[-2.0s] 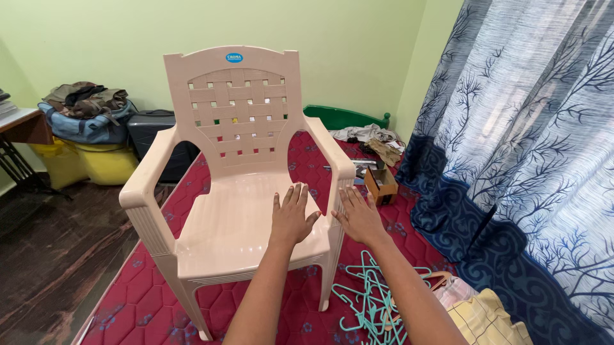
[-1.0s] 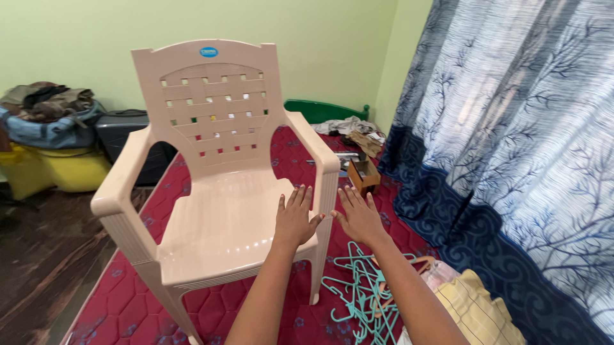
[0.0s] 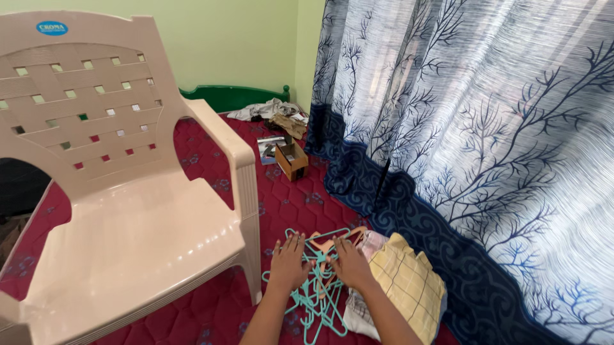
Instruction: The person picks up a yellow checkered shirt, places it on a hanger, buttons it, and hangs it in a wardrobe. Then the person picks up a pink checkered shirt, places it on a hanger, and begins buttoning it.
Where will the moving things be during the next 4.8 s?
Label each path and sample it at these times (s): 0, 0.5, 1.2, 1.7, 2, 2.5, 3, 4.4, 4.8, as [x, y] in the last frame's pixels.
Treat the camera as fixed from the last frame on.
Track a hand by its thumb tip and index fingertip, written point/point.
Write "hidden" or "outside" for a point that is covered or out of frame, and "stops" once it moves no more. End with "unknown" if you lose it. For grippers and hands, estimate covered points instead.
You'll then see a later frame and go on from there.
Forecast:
teal plastic hanger: hidden [312, 258] [312, 258] [316, 260] [315, 237] [337, 231] [327, 240] [285, 212] [176, 215]
left hand: [312, 261]/[301, 233] [317, 281]/[307, 257] [319, 295]/[311, 272] [315, 297]/[306, 274] [314, 270]/[305, 243] [307, 275]/[297, 248] [305, 276]/[296, 249] [214, 198]/[211, 201] [96, 207]/[92, 211]
right hand: [327, 258]/[336, 236] [331, 278]/[336, 261] [330, 294]/[331, 288] [332, 277]/[332, 270] [335, 248]/[334, 240] [350, 251]/[353, 246] [346, 248]/[348, 242] [344, 222]/[318, 218] [238, 210]/[235, 213]

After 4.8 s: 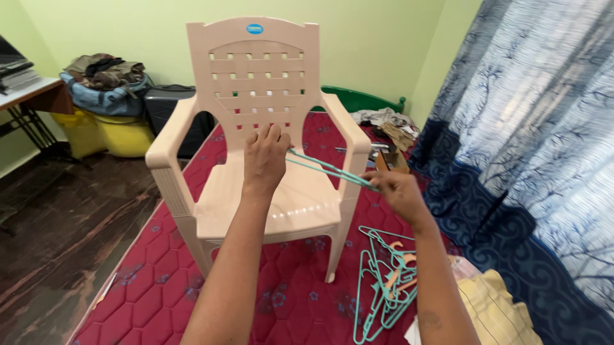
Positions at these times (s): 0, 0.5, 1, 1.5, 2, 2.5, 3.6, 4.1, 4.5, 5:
teal plastic hanger: [321, 168] [277, 184] [270, 185] [264, 185] stops
yellow checkered shirt: [491, 311] [491, 311] [491, 311] [491, 311] [491, 311] [491, 311] [496, 284] [413, 259] [376, 222] [373, 233]
left hand: [288, 143]/[285, 145] [267, 172]/[263, 153] [269, 205]/[259, 186] [290, 184]/[277, 165] [386, 203]/[385, 178] [461, 294]/[463, 266] [441, 262]/[429, 232] [403, 227]/[400, 225] [369, 200]/[366, 207] [358, 228]/[362, 204]
right hand: [373, 175]/[367, 178] [328, 179]/[324, 182] [305, 191]/[319, 174] [309, 183]/[315, 167] [396, 204]/[408, 188] [455, 312]/[483, 292] [513, 266]/[513, 259] [447, 227]/[455, 220] [357, 238]/[377, 207] [383, 229]/[375, 217]

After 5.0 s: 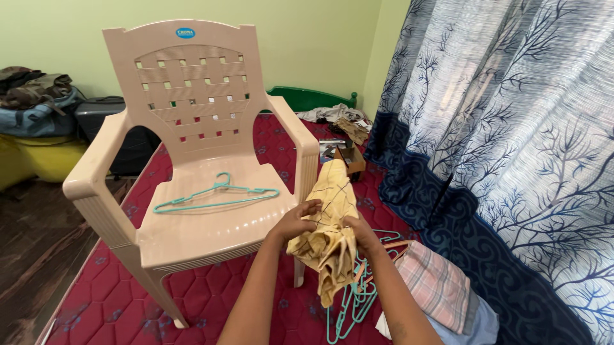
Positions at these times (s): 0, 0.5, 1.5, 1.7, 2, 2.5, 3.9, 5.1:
yellow checkered shirt: [328, 230] [332, 229] [277, 254] [267, 258] [265, 290] [261, 270] [236, 243] [222, 238]
left hand: [316, 226]/[320, 200] [315, 221]/[316, 203] [242, 205]/[248, 204] [222, 219]/[216, 219] [251, 220]/[233, 188] [233, 213]/[234, 199] [162, 205]/[165, 192] [219, 208]/[199, 195]
right hand: [342, 223]/[334, 212] [351, 224]/[349, 224] [307, 249]/[300, 232] [316, 217]/[310, 216] [284, 199]/[275, 194] [262, 208]/[289, 175] [286, 168]/[286, 152] [238, 208]/[240, 197]

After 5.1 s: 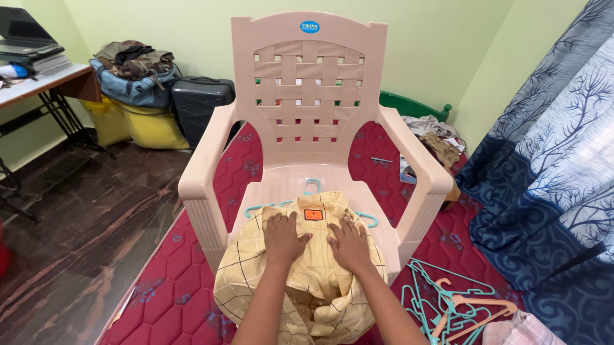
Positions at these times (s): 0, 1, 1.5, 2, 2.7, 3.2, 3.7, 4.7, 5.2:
teal plastic hanger: [313, 192] [316, 187] [339, 165] [343, 188] [343, 193] [325, 197] [315, 191] [317, 191] [313, 184]
yellow checkered shirt: [309, 268] [310, 254] [308, 253] [306, 251] [305, 244] [308, 245] [304, 247] [317, 238] [319, 240]
left hand: [312, 235]/[293, 215] [311, 225]/[295, 207] [292, 217]/[285, 199] [277, 201]/[269, 187] [280, 192]/[274, 177] [319, 189]/[310, 170] [319, 211]/[315, 208] [315, 216]/[313, 213] [324, 211]/[327, 205]
right hand: [330, 238]/[332, 225] [348, 214]/[348, 210] [368, 176]/[375, 179] [376, 190]/[384, 192] [377, 196]/[384, 198] [344, 202]/[353, 204] [341, 191]/[350, 183] [384, 165]/[385, 167] [325, 199]/[329, 187]

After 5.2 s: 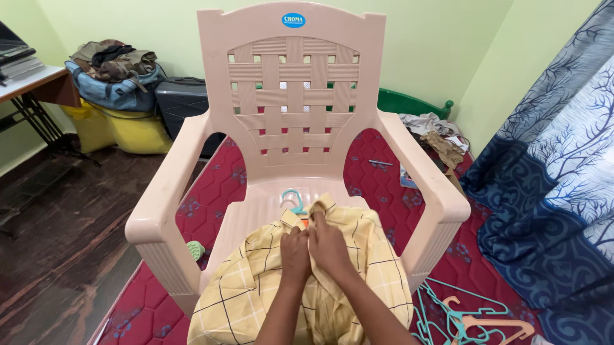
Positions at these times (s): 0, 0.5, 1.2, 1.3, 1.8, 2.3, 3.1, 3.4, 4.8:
teal plastic hanger: [297, 208] [293, 209] [294, 213] [293, 219] [288, 217] [318, 148] [299, 197] stops
yellow checkered shirt: [305, 278] [303, 279] [304, 284] [303, 289] [300, 288] [303, 246] [302, 264] [302, 263] [300, 272]
left hand: [310, 241]/[313, 233] [311, 242]/[313, 236] [309, 242]/[305, 241] [309, 252]/[306, 249] [280, 236]/[258, 223] [293, 164]/[282, 158] [280, 207]/[270, 201] [283, 204]/[274, 196] [307, 220]/[298, 220]
right hand: [311, 228]/[316, 213] [364, 232]/[371, 230] [370, 220]/[372, 220] [371, 226]/[376, 222] [340, 237]/[335, 225] [361, 170]/[364, 164] [330, 204]/[335, 198] [321, 205]/[339, 206] [321, 215]/[328, 212]

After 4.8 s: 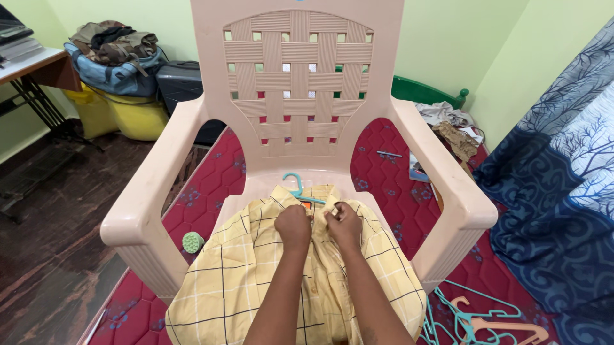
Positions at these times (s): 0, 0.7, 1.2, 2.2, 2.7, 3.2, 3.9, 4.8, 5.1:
yellow checkered shirt: [302, 273] [304, 275] [303, 281] [303, 288] stops
left hand: [311, 218]/[301, 218] [311, 217]/[304, 218] [313, 218]/[308, 225] [312, 228]/[309, 230] [312, 229]/[311, 232] [316, 227]/[311, 234] [307, 224]/[307, 225] [305, 223]/[309, 223] [307, 230]/[304, 218]
right hand: [326, 212]/[334, 209] [316, 224]/[320, 228] [316, 228]/[324, 229] [318, 232]/[322, 230] [329, 224]/[320, 228] [317, 229]/[315, 228] [313, 230]/[315, 229] [313, 235]/[319, 228] [319, 249]/[334, 241]

